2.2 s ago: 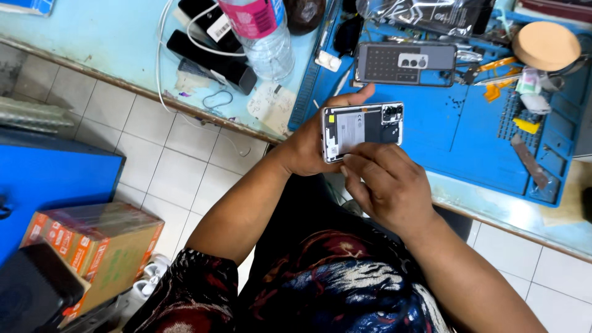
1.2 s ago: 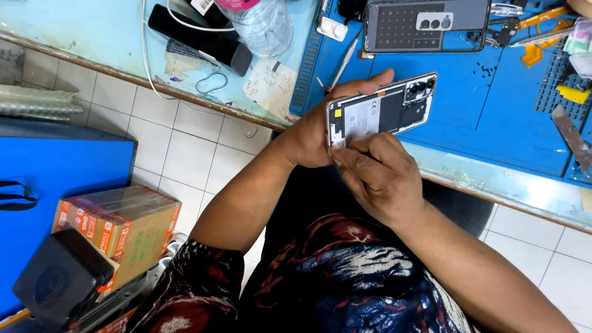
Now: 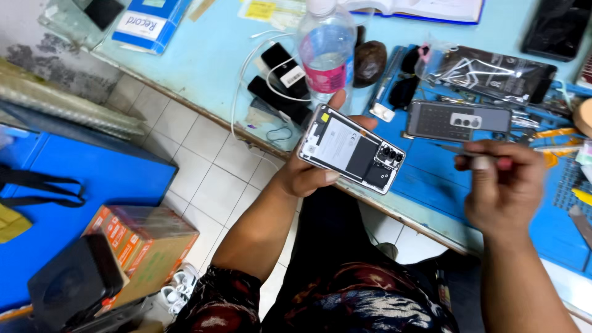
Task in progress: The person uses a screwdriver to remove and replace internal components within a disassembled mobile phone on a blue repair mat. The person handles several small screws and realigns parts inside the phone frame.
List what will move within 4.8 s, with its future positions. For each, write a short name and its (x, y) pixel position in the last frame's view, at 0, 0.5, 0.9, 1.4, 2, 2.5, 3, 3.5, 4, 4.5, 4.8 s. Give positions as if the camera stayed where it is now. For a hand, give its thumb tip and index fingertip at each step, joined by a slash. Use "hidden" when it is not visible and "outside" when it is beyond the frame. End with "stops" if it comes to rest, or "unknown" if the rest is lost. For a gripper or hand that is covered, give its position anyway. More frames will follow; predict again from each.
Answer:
opened smartphone: (352, 150) (401, 167) (399, 170) (400, 168) (409, 154) (415, 149) (418, 152) (429, 151) (426, 152) (440, 146) (450, 147)
silver precision screwdriver with red cap: (474, 155) (435, 175) (427, 185) (427, 186) (444, 183) (482, 169) (476, 165) (477, 166) (498, 172) (515, 193) (528, 207)
left hand: (333, 174)/(339, 94) (387, 171)/(419, 118) (392, 176)/(419, 124) (391, 177)/(421, 122) (399, 163)/(420, 111) (407, 154)/(432, 105) (409, 156)/(431, 108) (424, 158)/(444, 106) (422, 153)/(441, 104) (434, 155)/(461, 100) (447, 163)/(473, 107)
right hand: (473, 155)/(492, 149) (460, 190)/(471, 189) (442, 198)/(452, 199) (445, 197)/(455, 198) (454, 187)/(459, 171) (486, 174)/(495, 151) (492, 164)/(503, 147) (500, 170)/(509, 161) (520, 179)/(528, 183) (526, 208)/(537, 206) (482, 174)/(494, 170)

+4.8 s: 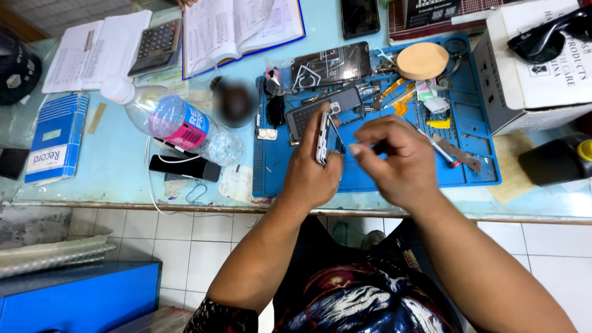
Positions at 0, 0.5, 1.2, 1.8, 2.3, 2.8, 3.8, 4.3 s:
opened smartphone: (327, 138) (328, 140) (338, 135) (346, 133) (343, 136) (355, 144) (342, 140) (339, 142)
left hand: (333, 151)/(323, 101) (343, 150)/(328, 105) (357, 151)/(335, 103) (360, 148)/(343, 95) (358, 148)/(339, 98) (367, 156)/(351, 103) (353, 152)/(340, 109) (351, 158)/(335, 110)
right hand: (355, 149)/(362, 141) (334, 147)/(339, 141) (340, 148)/(349, 140) (346, 143)/(357, 142) (348, 147)/(362, 137) (359, 155)/(369, 147) (355, 156)/(362, 152) (355, 155)/(361, 148)

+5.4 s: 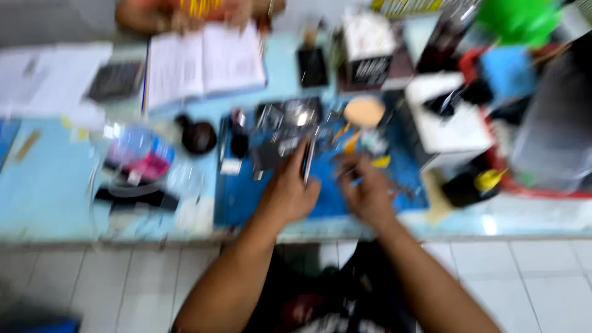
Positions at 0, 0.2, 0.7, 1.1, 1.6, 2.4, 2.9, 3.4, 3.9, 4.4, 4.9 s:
opened smartphone: (308, 158) (282, 155) (281, 155) (284, 150) (279, 151) (283, 147) (283, 147) (278, 156) stops
silver precision screwdriver with red cap: (366, 165) (364, 164) (366, 169) (323, 171) (313, 168) (318, 159) (316, 159) (299, 168) (293, 173) (294, 170) (306, 169)
left hand: (314, 177)/(304, 129) (286, 156)/(284, 120) (286, 151)/(283, 126) (290, 149)/(285, 127) (285, 145)/(281, 127) (290, 146)/(285, 128) (290, 148)/(287, 129) (281, 147)/(278, 134) stops
right hand: (340, 175)/(339, 161) (361, 172)/(369, 163) (363, 175)/(363, 173) (319, 173)/(320, 165) (308, 167)/(310, 161) (312, 159)/(321, 143) (314, 163)/(318, 150) (296, 172)/(300, 167) (288, 174)/(294, 170) (290, 170)/(293, 158) (304, 172)/(305, 167)

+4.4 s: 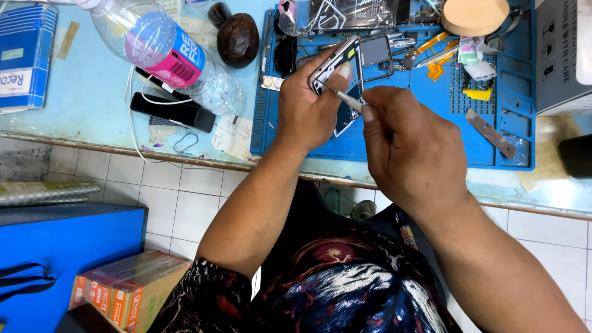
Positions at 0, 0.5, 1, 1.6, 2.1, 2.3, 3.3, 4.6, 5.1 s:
opened smartphone: (341, 84) (340, 86) (338, 89) (371, 87) (385, 98) (388, 97) (388, 131) hidden (456, 125)
silver precision screwdriver with red cap: (363, 109) (381, 109) (399, 88) (454, 113) hidden hidden hidden hidden hidden
left hand: (349, 68)/(346, 49) (346, 74)/(346, 52) (339, 76)/(342, 58) (371, 113)/(383, 53) (408, 126)/(378, 47) (410, 128)/(380, 48) (411, 187)/(410, 93) (439, 171)/(439, 121) (439, 140)/(448, 87)
right hand: (359, 111)/(369, 94) (381, 118)/(385, 111) (401, 88)/(408, 90) (457, 127)/(461, 118) (398, 125)/(408, 105) (404, 124)/(416, 105) (424, 122)/(424, 105) (407, 154)/(402, 142) (518, 157)/(515, 143)

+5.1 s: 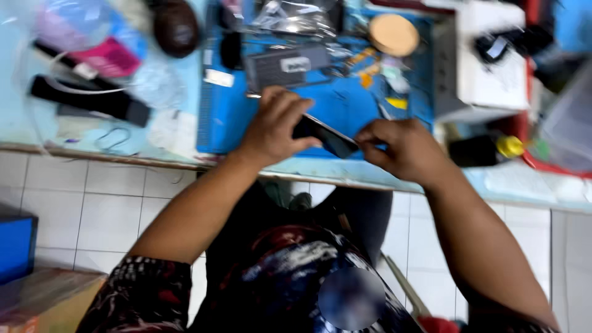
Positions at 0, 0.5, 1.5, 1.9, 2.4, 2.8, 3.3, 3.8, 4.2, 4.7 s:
opened smartphone: (322, 135) (260, 166) (258, 161) (249, 161) (251, 163) (245, 164) (246, 168) (224, 177) hidden hidden
left hand: (314, 149)/(306, 106) (266, 175)/(247, 136) (262, 174)/(243, 137) (261, 172)/(236, 132) (261, 172)/(235, 132) (258, 170)/(218, 125) (255, 170)/(194, 119) (260, 181)/(214, 142) (246, 154)/(216, 120) (265, 162)/(210, 100)
right hand: (368, 149)/(363, 140) (284, 164)/(273, 150) (280, 164)/(267, 152) (266, 161)/(255, 148) (255, 158)/(247, 148) (240, 159)/(228, 144) (231, 154)/(213, 138) (206, 167)/(194, 153) (216, 142)/(212, 139) (252, 166)/(237, 131)

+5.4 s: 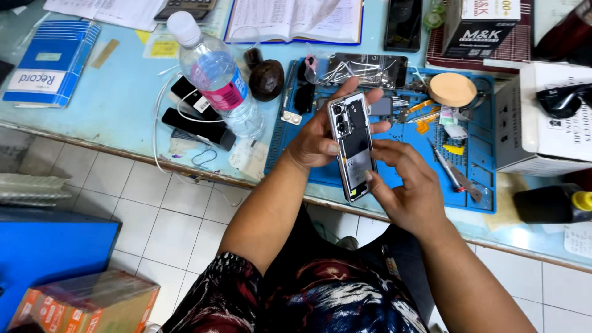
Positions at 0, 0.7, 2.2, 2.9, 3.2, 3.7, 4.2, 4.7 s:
opened smartphone: (352, 146) (348, 150) (380, 161) (380, 164) (383, 166) (393, 162) (377, 152) (353, 164)
left hand: (336, 150)/(356, 78) (323, 155)/(351, 89) (390, 173)/(401, 109) (393, 182)/(391, 114) (395, 180)/(393, 113) (398, 182)/(403, 115) (370, 177)/(389, 95) (326, 171)/(363, 107)
right hand: (365, 176)/(374, 156) (355, 184)/(360, 170) (394, 162)/(409, 124) (400, 155)/(407, 129) (404, 150)/(410, 130) (421, 143)/(422, 135) (385, 167)/(406, 141) (365, 183)/(377, 160)

